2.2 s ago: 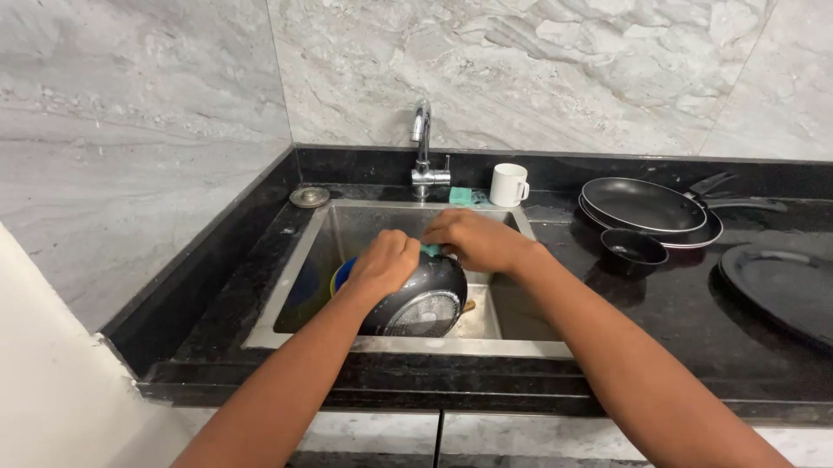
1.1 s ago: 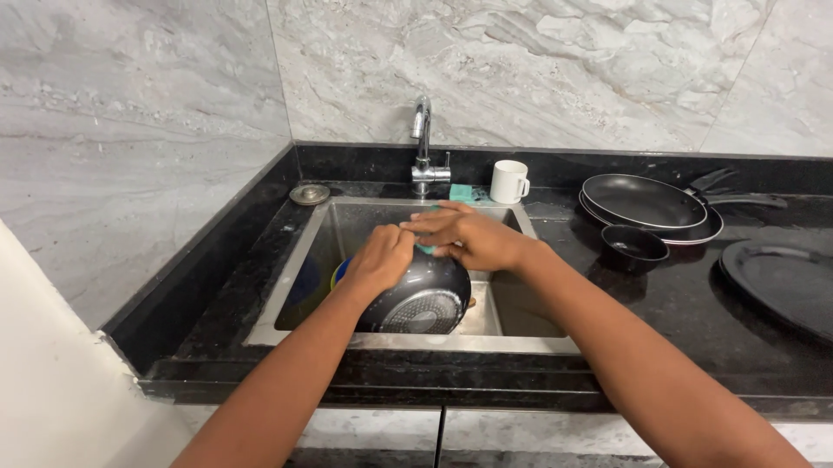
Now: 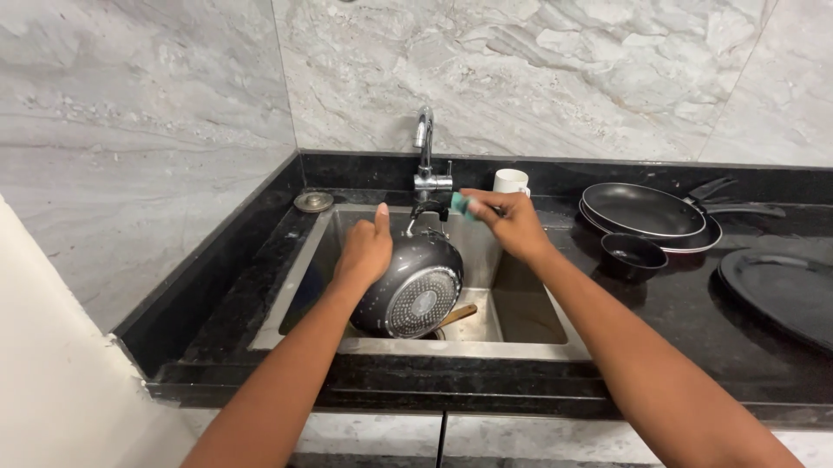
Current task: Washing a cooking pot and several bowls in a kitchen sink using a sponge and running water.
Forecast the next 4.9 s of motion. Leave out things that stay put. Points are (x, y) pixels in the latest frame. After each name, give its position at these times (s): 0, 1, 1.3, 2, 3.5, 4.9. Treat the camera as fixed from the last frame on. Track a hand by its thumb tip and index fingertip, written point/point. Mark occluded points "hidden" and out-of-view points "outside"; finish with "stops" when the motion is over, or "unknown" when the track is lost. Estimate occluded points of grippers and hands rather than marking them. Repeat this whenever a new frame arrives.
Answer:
black two-handled cooking pot: (409, 283) (418, 282) (420, 282) (425, 278) (433, 279) (438, 239)
green scrubbing sponge: (462, 204) (457, 228) (457, 227) (470, 213) (468, 225) (506, 261)
left hand: (383, 205)/(382, 245) (393, 202)/(388, 250) (400, 205)/(391, 253) (397, 197)/(390, 248) (410, 199)/(395, 250) (392, 229)/(387, 216)
right hand: (471, 205)/(462, 197) (456, 231)/(453, 209) (447, 225)/(449, 219) (476, 223)/(471, 211) (461, 219)/(452, 211) (485, 234)/(486, 235)

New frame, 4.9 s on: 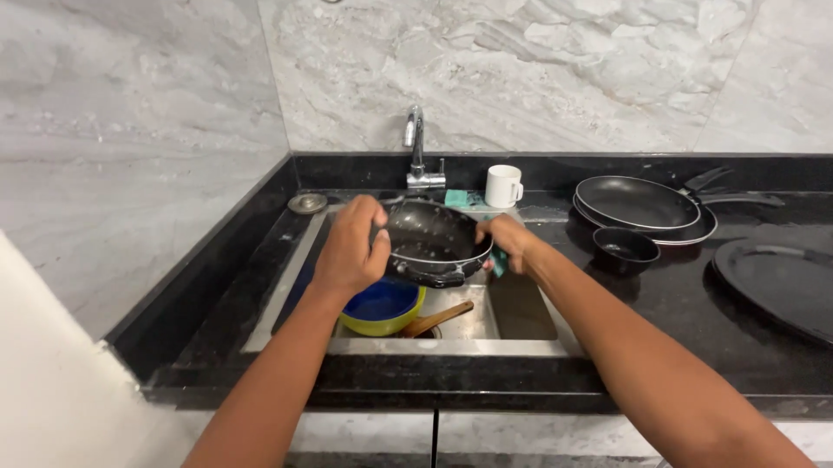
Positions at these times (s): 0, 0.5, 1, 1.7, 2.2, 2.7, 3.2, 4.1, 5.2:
black two-handled cooking pot: (429, 242) (416, 245) (396, 251) (396, 258) (398, 260) (397, 269) (388, 271) (410, 274) (424, 281)
green scrubbing sponge: (498, 261) (484, 226) (474, 252) (447, 183) (453, 195) (414, 234) (418, 228) (470, 262) hidden
left hand: (382, 233)/(376, 221) (360, 225)/(369, 245) (344, 214)/(338, 238) (345, 219)/(341, 244) (348, 221)/(345, 245) (350, 228)/(346, 249) (345, 231)/(339, 249) (359, 239)/(353, 258) (375, 281)/(385, 295)
right hand: (477, 235)/(479, 236) (470, 225)/(465, 230) (448, 215)/(452, 245) (425, 166)/(433, 170) (457, 159)/(457, 172) (414, 221)/(402, 220) (421, 209)/(407, 216) (448, 250)/(469, 271) (470, 248)/(470, 256)

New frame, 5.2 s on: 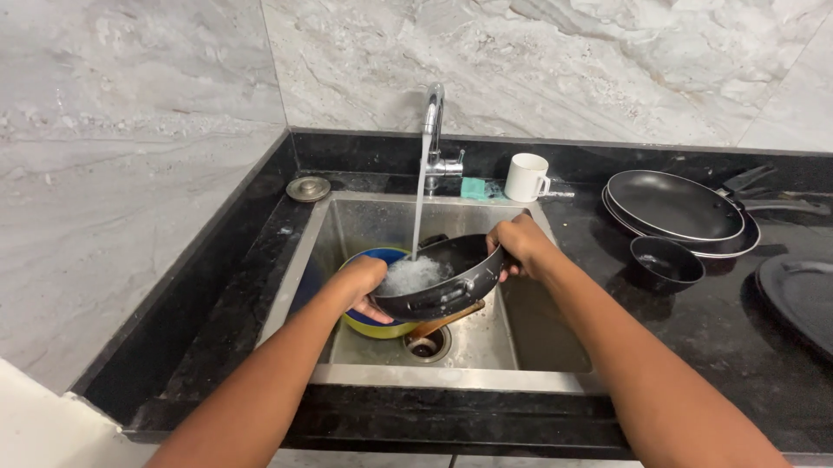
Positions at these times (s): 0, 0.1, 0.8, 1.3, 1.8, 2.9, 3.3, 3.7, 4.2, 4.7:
black two-handled cooking pot: (439, 278) (440, 280) (447, 264) (430, 251) (422, 271) (447, 259) (444, 251) (440, 242) (423, 246) (427, 269)
green scrubbing sponge: hidden hidden (509, 220) (500, 246) (503, 275) (503, 209) (510, 215) (513, 222) (498, 255) (509, 269)
left hand: (383, 275)/(394, 289) (384, 274)/(394, 289) (389, 267)/(399, 272) (363, 230)/(366, 233) (352, 237)/(351, 263) (392, 281)/(401, 281) (380, 265)/(386, 262) (383, 223)/(391, 238) (361, 195)/(382, 207) (372, 233)/(381, 249)
right hand: (493, 246)/(493, 256) (497, 249)/(494, 260) (505, 242)/(506, 246) (481, 252)/(483, 253) (485, 265)/(478, 277) (499, 226)/(508, 228) (504, 235)/(502, 231) (500, 241)/(497, 236) (482, 254)/(485, 251) (489, 262)/(489, 268)

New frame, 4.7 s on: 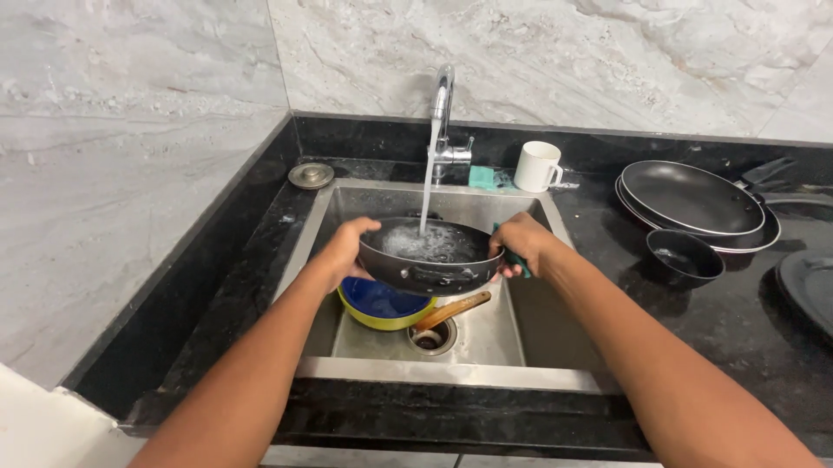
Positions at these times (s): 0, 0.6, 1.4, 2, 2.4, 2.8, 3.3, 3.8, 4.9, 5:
black two-handled cooking pot: (429, 256) (455, 286) (447, 297) (422, 271) (389, 255) (376, 235) (350, 214) (371, 233) (424, 243) (423, 243)
green scrubbing sponge: (513, 257) (532, 253) (522, 257) (510, 258) (503, 266) (480, 280) (456, 277) (477, 274) (516, 217) (516, 215)
left hand: (374, 220)/(383, 236) (398, 263)/(403, 279) (402, 269)/(393, 264) (363, 233)/(342, 222) (337, 212)/(318, 204) (328, 189)/(302, 158) (296, 170)/(261, 140) (311, 194)/(279, 176) (341, 227)/(342, 242) (337, 217)/(339, 239)
right hand: (492, 250)/(493, 256) (513, 255)/(519, 254) (502, 263)/(506, 260) (477, 245)/(481, 253) (470, 259)/(468, 267) (457, 274)/(447, 277) (436, 272)/(427, 268) (452, 262)/(452, 267) (505, 238)/(519, 237) (506, 235)/(517, 232)

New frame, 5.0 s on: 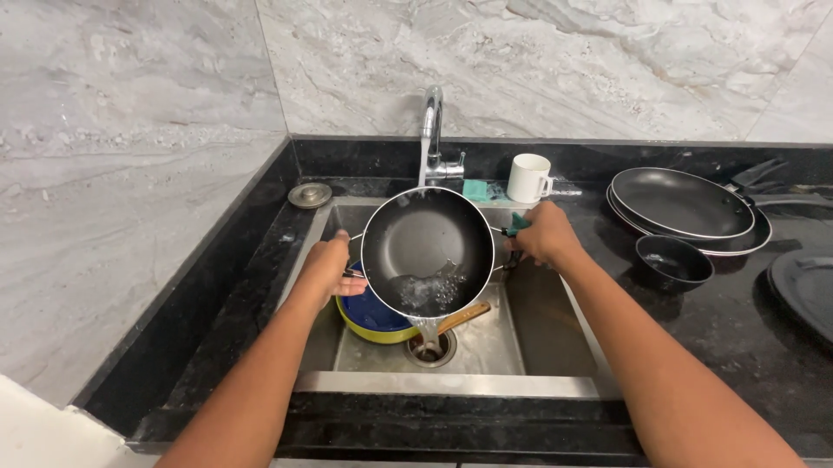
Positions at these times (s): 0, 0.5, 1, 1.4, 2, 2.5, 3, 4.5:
black two-handled cooking pot: (427, 254) (421, 243) (422, 228) (423, 237) (425, 252) (431, 254) (427, 252) (463, 250)
green scrubbing sponge: (518, 224) (515, 218) (522, 219) (532, 228) (529, 235) (532, 236) (529, 234) (567, 212)
left hand: (342, 231)/(345, 253) (328, 223)/(347, 252) (337, 241)/(346, 245) (341, 241)/(342, 244) (347, 244)/(353, 240) (355, 245)/(364, 254) (351, 242)/(354, 244) (391, 240)/(395, 252)
right hand: (509, 244)/(519, 240) (505, 237)/(512, 227) (502, 232)/(509, 232) (519, 246)/(510, 232) (518, 246)/(511, 242) (519, 242)/(514, 230) (512, 240)/(511, 227) (548, 224)/(553, 223)

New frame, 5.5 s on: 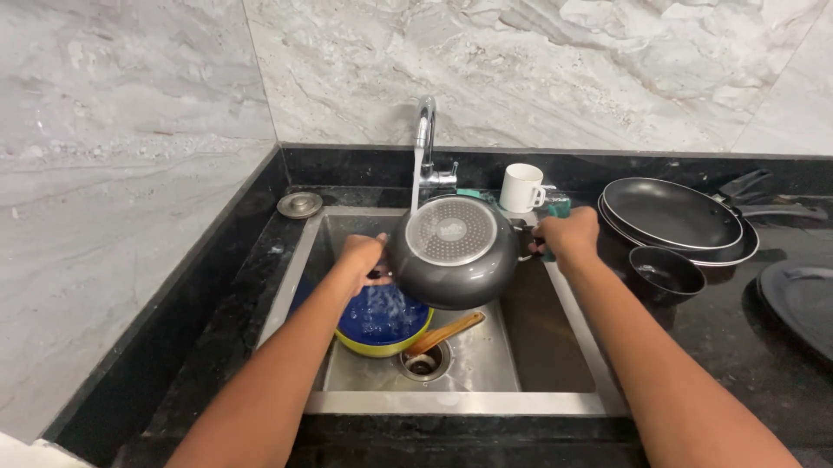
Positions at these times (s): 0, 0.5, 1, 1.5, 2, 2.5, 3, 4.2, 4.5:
black two-handled cooking pot: (454, 252) (422, 252) (369, 247) (346, 243) (334, 249) (360, 249) (421, 253) (471, 243) (435, 251)
green scrubbing sponge: (553, 213) (518, 235) (459, 263) (442, 262) (438, 266) (462, 255) (514, 225) (563, 194) (528, 215)
left hand: (385, 235)/(390, 249) (355, 220)/(354, 237) (304, 191)/(298, 218) (272, 186)/(264, 207) (261, 197)/(255, 222) (293, 208)/(284, 229) (352, 230)/(343, 260) (396, 234)/(409, 245) (369, 219)/(371, 242)
right hand: (539, 228)/(539, 229) (502, 244)/(501, 245) (447, 260)/(440, 255) (432, 265)/(422, 250) (428, 271)/(416, 256) (453, 258)/(441, 244) (499, 237)/(503, 238) (554, 210)/(568, 212) (516, 229)/(524, 231)

